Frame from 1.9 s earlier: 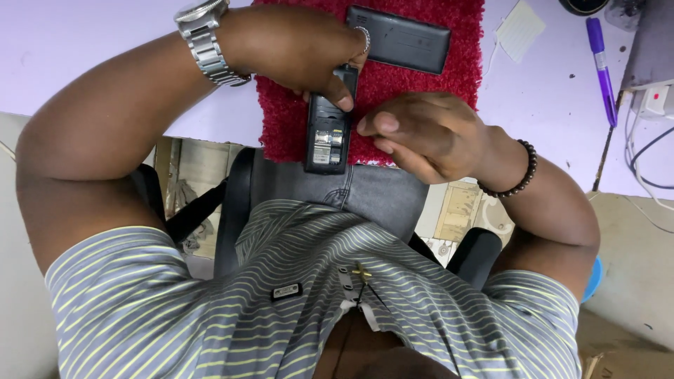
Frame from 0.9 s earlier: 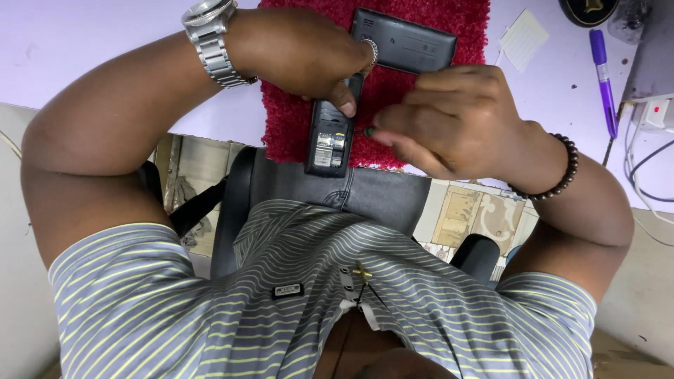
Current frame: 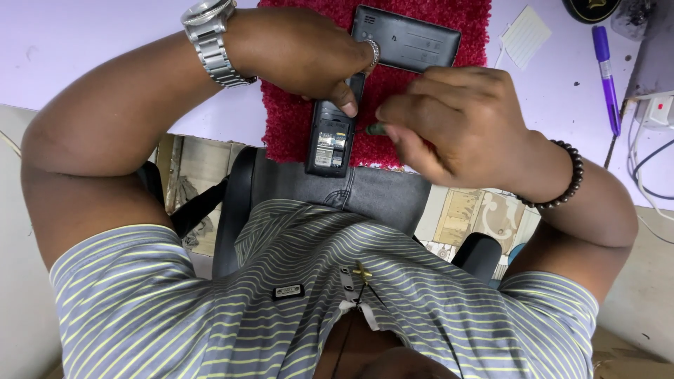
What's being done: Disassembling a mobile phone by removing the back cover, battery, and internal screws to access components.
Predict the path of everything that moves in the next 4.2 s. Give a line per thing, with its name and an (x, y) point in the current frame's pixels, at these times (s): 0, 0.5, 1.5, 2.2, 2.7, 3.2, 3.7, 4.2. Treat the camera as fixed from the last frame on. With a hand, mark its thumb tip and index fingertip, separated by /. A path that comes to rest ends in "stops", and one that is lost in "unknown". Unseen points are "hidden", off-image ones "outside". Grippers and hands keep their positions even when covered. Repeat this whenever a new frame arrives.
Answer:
green-handled screwdriver: (378, 128) (377, 131) (413, 128) (411, 129) hidden hidden hidden hidden
left hand: (354, 117)/(341, 80) (354, 119)/(340, 76) (353, 121)/(353, 38) (352, 121)/(353, 38) (351, 117)/(346, 39) (350, 121)/(362, 34) (349, 121)/(353, 42) (350, 119)/(361, 36)
right hand: (392, 130)/(385, 113) (385, 141)/(398, 124) (416, 124)/(430, 129) (417, 120)/(431, 122) (373, 146)/(370, 136) (369, 161)/(381, 137) (393, 154)/(375, 147) (370, 150)/(378, 133)

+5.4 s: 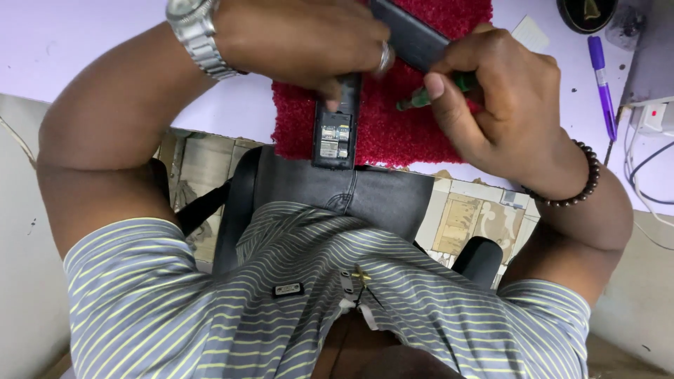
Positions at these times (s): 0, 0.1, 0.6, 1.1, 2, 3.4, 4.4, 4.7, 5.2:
black mobile phone body: (337, 118) (338, 120) (342, 104) stops
green-handled screwdriver: (430, 94) (437, 94) (401, 105) (386, 111) (379, 113) (385, 112) (389, 106) (378, 112) (381, 118)
left hand: (332, 114)/(366, 84) (321, 126)/(361, 114) (326, 131)/(340, 82) stops
right hand: (435, 81)/(439, 73) (446, 73)/(451, 70) (406, 95)/(408, 85) (390, 103)/(393, 94) (361, 135)/(377, 103) (371, 125)/(371, 90) (385, 119)/(382, 83) (379, 124)/(383, 101) (393, 122)/(385, 105)

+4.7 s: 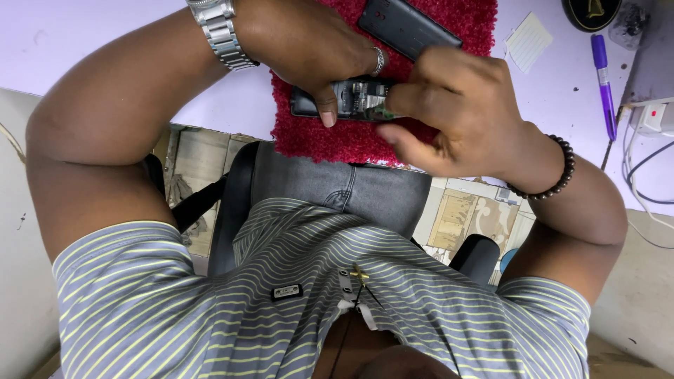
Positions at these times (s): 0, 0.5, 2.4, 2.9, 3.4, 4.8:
black mobile phone body: (344, 99) (345, 99) (368, 121) (374, 122) (374, 111) (374, 108)
green-handled screwdriver: (383, 112) (387, 118) hidden (480, 76) (501, 77) (470, 83)
left hand: (331, 134)/(343, 82) (330, 134)/(341, 81) (412, 35)/(403, 36) (401, 157)/(392, 89) (375, 146)/(382, 94) (379, 140)/(380, 89)
right hand: (385, 124)/(389, 101) (399, 123)/(391, 104) unknown

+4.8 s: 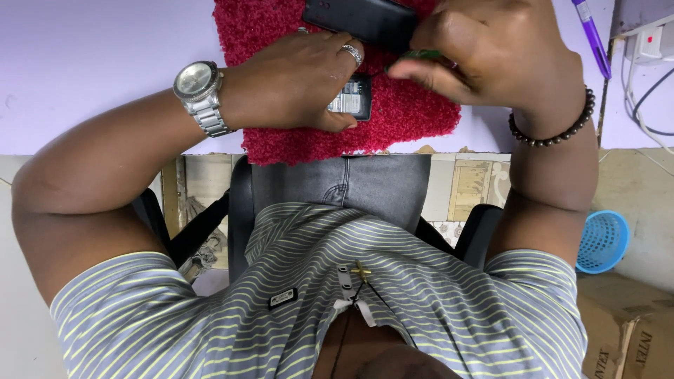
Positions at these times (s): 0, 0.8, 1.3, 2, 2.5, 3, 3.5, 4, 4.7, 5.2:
black mobile phone body: (337, 100) (338, 99) (340, 99) (336, 98) (318, 94) (318, 94) (323, 103) stops
green-handled screwdriver: (421, 55) (416, 53) (420, 41) (416, 38) (422, 48) (429, 58) (415, 72) (411, 77) (406, 85) (400, 101)
black phone back cover: (360, 18) (360, 18) (360, 18) (360, 18) (360, 18) (377, 15) (388, 13) (367, 9) stops
left hand: (351, 130)/(340, 79) (352, 128)/(345, 78) (350, 128)/(333, 85) (350, 128)/(331, 83) (361, 44)/(349, 13) unknown
right hand: (398, 68)/(420, 42) (395, 73)/(410, 36) (396, 56)/(406, 27) (405, 27)/(407, 18) unknown

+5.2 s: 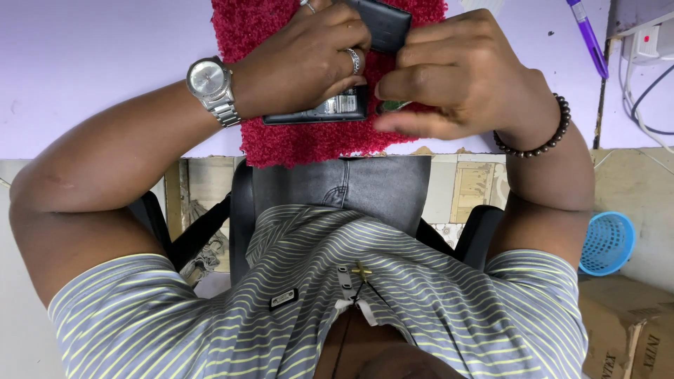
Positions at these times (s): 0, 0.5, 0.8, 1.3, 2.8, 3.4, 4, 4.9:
green-handled screwdriver: (393, 105) (388, 107) (389, 108) (398, 97) outside (375, 99) (412, 71) (360, 88)
left hand: (363, 83)/(340, 77) (363, 81)/(343, 76) (362, 81)/(341, 77) (360, 82)/(342, 75) (350, 9)/(343, 14) (320, 117)/(290, 74) (298, 102)/(318, 86) (292, 120)/(295, 93)
right hand: (379, 120)/(379, 96) (392, 113)/(379, 103) (405, 110)/(389, 105) (389, 109)/(384, 94) outside (361, 102)/(365, 95) (432, 56)/(440, 54) (361, 102)/(377, 92)

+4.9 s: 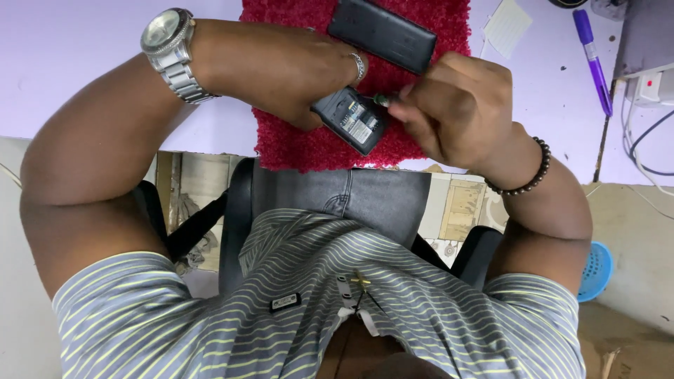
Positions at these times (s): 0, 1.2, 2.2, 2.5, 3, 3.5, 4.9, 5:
black mobile phone body: (339, 111) (373, 45) outside outside outside outside outside outside
green-handled screwdriver: (389, 101) hidden hidden hidden (505, 30) stops
red shaggy mat: (363, 76) (363, 76) (361, 65) (350, 82) (345, 80) stops
left hand: (314, 124)/(321, 99) (350, 70)/(385, 19) (383, 171)/(396, 124) (393, 150)/(356, 134) (394, 10)/outside (388, 5)/outside (401, 54)/outside (401, 55)/outside
right hand: (391, 115)/(406, 107) (434, 23)/outside outside outside (393, 64)/outside (400, 48)/(399, 20) (407, 59)/(405, 4) (408, 62)/(407, 7)

